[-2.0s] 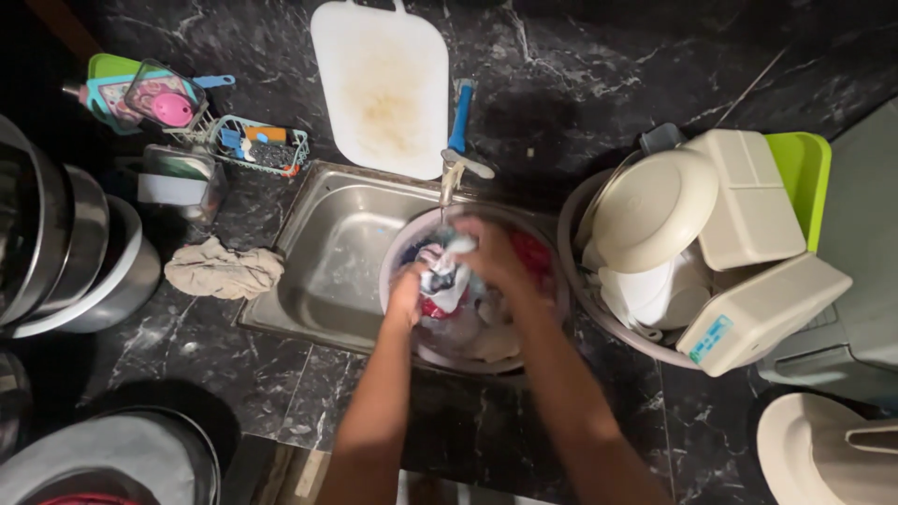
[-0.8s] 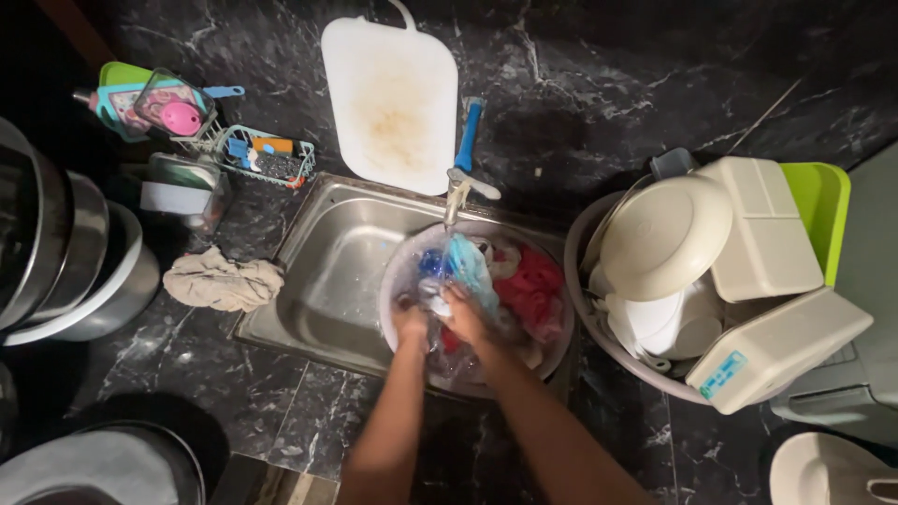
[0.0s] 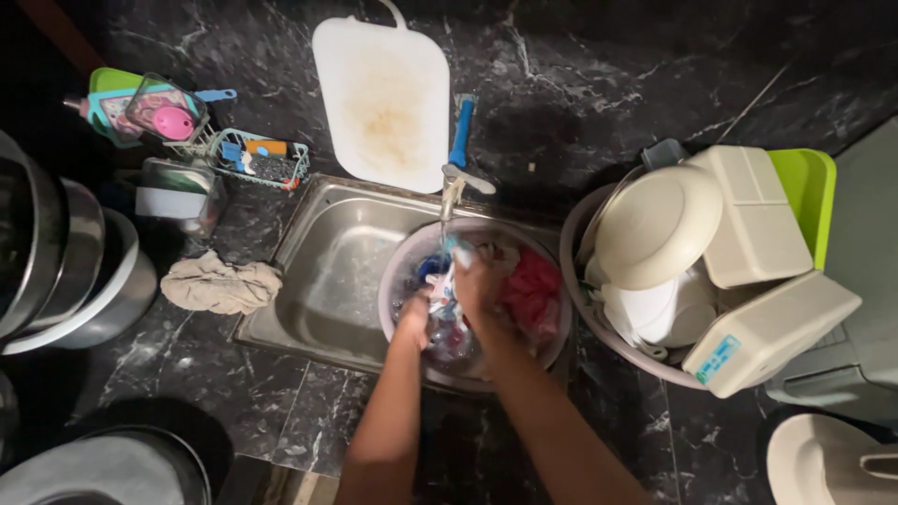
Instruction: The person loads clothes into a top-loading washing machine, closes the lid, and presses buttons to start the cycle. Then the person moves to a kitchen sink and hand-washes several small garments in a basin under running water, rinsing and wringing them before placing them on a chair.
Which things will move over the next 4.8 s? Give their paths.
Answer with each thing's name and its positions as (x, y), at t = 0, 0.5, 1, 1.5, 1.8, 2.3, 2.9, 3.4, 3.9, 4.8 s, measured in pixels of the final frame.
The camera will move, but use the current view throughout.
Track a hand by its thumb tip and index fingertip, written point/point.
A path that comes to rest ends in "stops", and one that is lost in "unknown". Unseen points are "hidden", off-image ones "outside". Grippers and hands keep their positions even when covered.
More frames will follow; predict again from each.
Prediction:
white and grey patterned garment: (446, 302) (433, 303) (444, 302) (435, 306) (440, 318) (441, 302) (433, 312) (429, 316) (425, 312) (431, 317)
left hand: (425, 287)/(436, 289) (406, 275)/(424, 282) (418, 281)/(432, 282) (409, 275)/(425, 278) (421, 285)/(434, 286) (408, 290)/(413, 284) (417, 286)/(430, 295) (399, 282)/(410, 289) (397, 276)/(409, 281) (418, 300)/(434, 291)
right hand: (452, 263)/(460, 253) (417, 288)/(417, 284) (442, 258)/(450, 256) (419, 294)/(418, 288) (425, 270)/(428, 274) (441, 308)/(445, 297) (434, 276)/(444, 275) (418, 295)/(417, 291) (426, 277)/(432, 269) (395, 283)/(391, 265)

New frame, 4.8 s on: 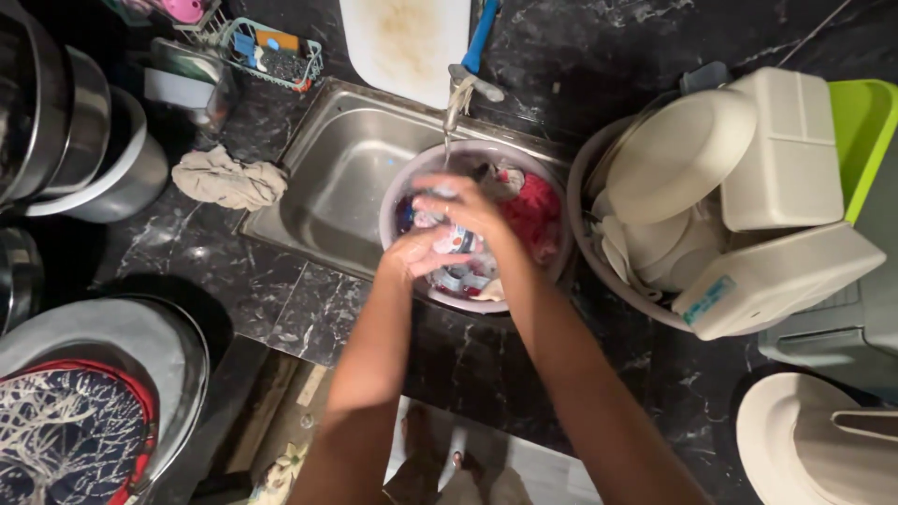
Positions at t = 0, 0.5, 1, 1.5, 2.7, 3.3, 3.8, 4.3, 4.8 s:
white and grey patterned garment: (452, 241) (454, 211) (453, 215) (546, 299) outside outside hidden hidden hidden
red garment with grey trim: (452, 261) (452, 261) (452, 261) (452, 261) (452, 261) (452, 261) (452, 261) (461, 227) (467, 201)
left hand: (441, 222)/(457, 216) (474, 228)/(461, 215) (474, 229)/(453, 219) (539, 274)/(557, 269) outside outside (684, 350)/(682, 355) (450, 189)/(460, 194) (444, 191)/(458, 194)
right hand: (420, 200)/(417, 181) (437, 157)/(441, 184) (453, 163)/(448, 181) (582, 318)/(580, 295) outside outside (692, 399)/(695, 396) (497, 232)/(524, 199) (455, 206)/(455, 191)

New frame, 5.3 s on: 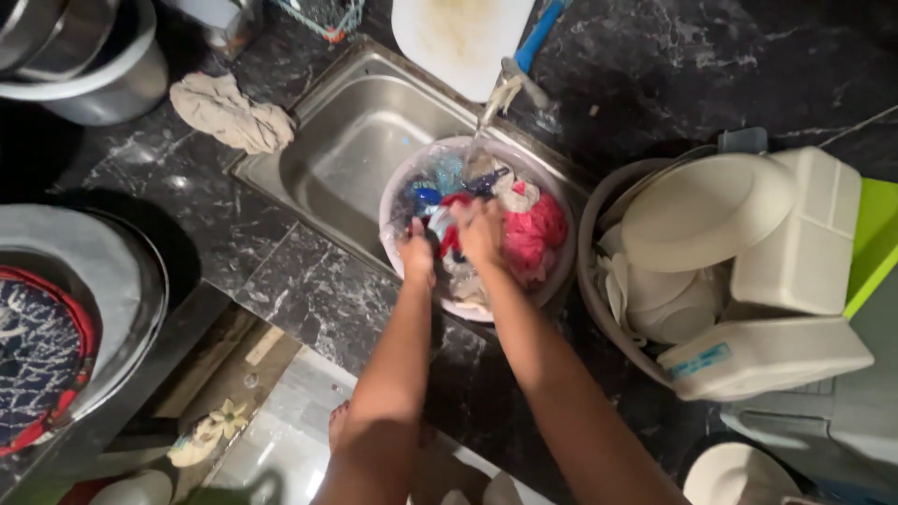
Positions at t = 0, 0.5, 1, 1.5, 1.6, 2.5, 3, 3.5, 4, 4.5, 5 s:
red garment with grey trim: (449, 224) (434, 237) (435, 219) (448, 229) (450, 220) (448, 237) (478, 243) (465, 250) (466, 246) (478, 227) (470, 238)
left hand: (417, 221)/(423, 224) (413, 210)/(426, 217) (418, 223)/(409, 219) (418, 216)/(410, 204) (411, 199)/(407, 184) (441, 246)/(434, 240) (474, 180)/(468, 169) (444, 222)/(466, 229) (437, 229)/(437, 236) (443, 204)/(439, 218) (493, 257)/(497, 238)
right hand: (457, 208)/(471, 207) (426, 228)/(431, 225) (453, 219)/(466, 214) (495, 182)/(491, 191) (512, 173)/(509, 188) (481, 218)/(487, 211) (482, 216)/(491, 198) (462, 236)/(465, 229) (485, 235)/(494, 231) (496, 214)/(500, 203) (460, 223)/(469, 194)

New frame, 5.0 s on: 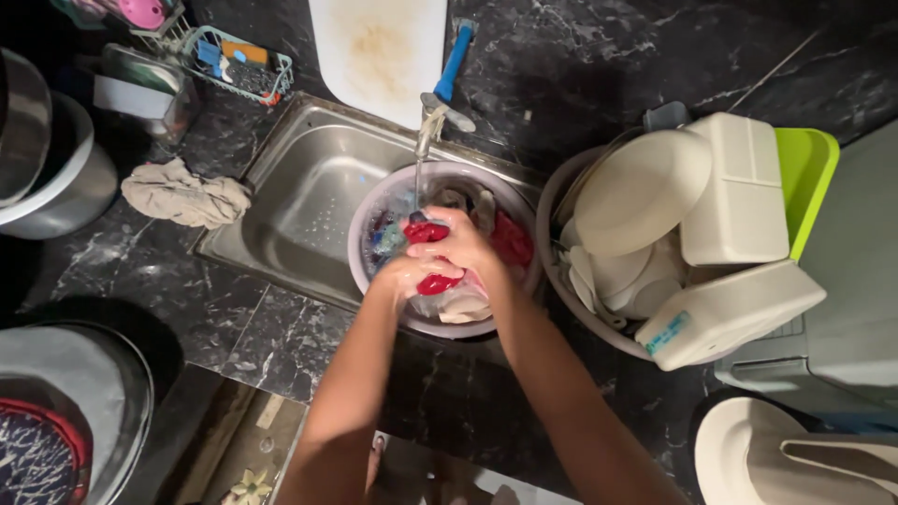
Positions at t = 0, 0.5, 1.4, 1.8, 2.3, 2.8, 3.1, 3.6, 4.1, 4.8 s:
red garment with grey trim: (431, 255) (454, 221) (476, 225) (588, 344) outside outside outside outside outside hidden
left hand: (457, 269)/(459, 249) (467, 244)/(455, 240) (405, 218)/(459, 226) (565, 324)/(594, 344) outside outside outside outside outside (443, 247)/(434, 237)
right hand: (416, 244)/(420, 213) (445, 189)/(445, 195) (477, 195)/(499, 207) (669, 391)/(691, 436) outside outside outside outside outside (494, 278)/(508, 260)

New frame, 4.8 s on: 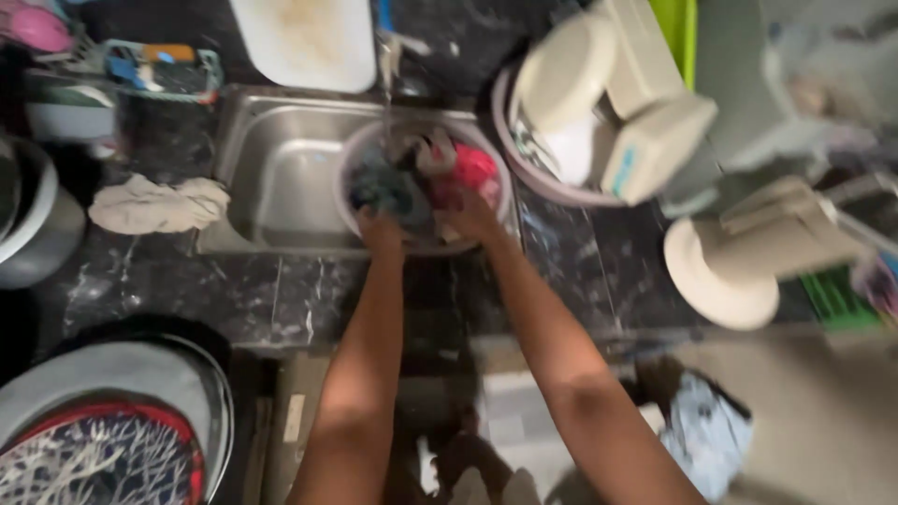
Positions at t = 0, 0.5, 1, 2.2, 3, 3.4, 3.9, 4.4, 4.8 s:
blue patterned garment: (386, 191) (372, 205) (378, 215) (397, 202) (389, 219) (388, 205) (404, 188) (416, 200) (403, 177)
left hand: (383, 205)/(372, 200) (348, 207)/(367, 205) (362, 193)/(375, 197) (373, 193)/(389, 186) (369, 203)/(388, 201) (365, 199)/(387, 197) (366, 174)/(397, 176) (426, 201)/(422, 195) (433, 190)/(420, 184)
right hand: (436, 211)/(444, 194) (390, 212)/(379, 197) (362, 193)/(367, 195) (386, 160)/(399, 171) (379, 203)/(392, 212) (397, 197)/(413, 199) (409, 182)/(400, 176) (391, 170)/(380, 164) (383, 155)/(390, 164)

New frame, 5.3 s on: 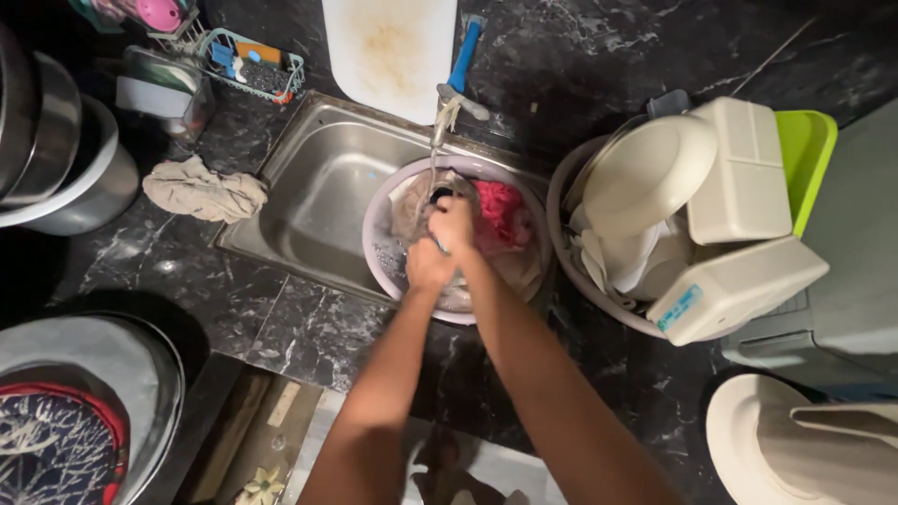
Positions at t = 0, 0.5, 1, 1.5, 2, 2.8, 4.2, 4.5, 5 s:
blue patterned garment: (439, 241) (459, 237) (642, 410) outside outside outside hidden hidden hidden
beige garment: (418, 202) (418, 202) (418, 202) hidden hidden hidden (466, 184) stops
left hand: (456, 252)/(439, 254) (443, 231)/(452, 225) (571, 339)/(628, 357) outside outside outside (455, 193)/(441, 168) (454, 221)/(448, 214) (446, 188)/(470, 194)
right hand: (430, 208)/(436, 215) (487, 243)/(493, 223) (685, 457)/(705, 434) outside outside outside (498, 171)/(524, 162) (494, 182)/(497, 206) (497, 171)/(489, 163)

